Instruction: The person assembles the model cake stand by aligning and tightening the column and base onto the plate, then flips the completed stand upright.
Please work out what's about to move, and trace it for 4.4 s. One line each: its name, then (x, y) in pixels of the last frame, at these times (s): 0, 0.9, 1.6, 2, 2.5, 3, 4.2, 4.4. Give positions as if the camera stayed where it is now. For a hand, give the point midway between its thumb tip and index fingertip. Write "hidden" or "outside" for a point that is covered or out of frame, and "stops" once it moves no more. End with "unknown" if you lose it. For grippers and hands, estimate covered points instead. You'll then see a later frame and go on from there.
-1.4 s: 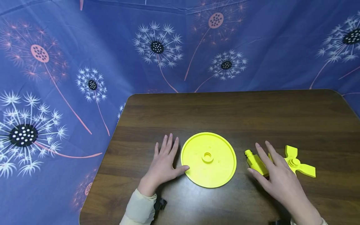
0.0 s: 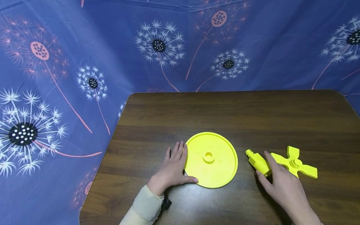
yellow threaded column: (258, 162) (245, 155) (226, 155) (220, 156) (217, 154) (212, 153) stops
right hand: (267, 165) (254, 160) (234, 158) (227, 157) (223, 155) (216, 152) (212, 152) (212, 152)

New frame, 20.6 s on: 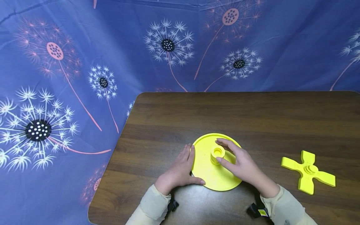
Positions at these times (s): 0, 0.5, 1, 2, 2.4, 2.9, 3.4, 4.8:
yellow cross-shaped base: (309, 171) (309, 171) (309, 171) (309, 171) (309, 171) (310, 171) (307, 166) (238, 149)
right hand: (220, 151) (220, 154) (221, 154) (325, 161) (337, 177) (337, 181) (339, 174) (249, 143)

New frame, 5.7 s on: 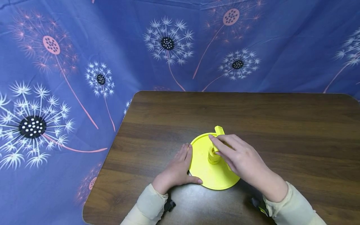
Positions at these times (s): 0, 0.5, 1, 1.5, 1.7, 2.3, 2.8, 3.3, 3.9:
yellow cross-shaped base: (222, 142) (218, 144) (215, 146) (215, 150) stops
right hand: (216, 147) (207, 154) (206, 156) (215, 149) (228, 140) (239, 143) (241, 151) (239, 161) (230, 168)

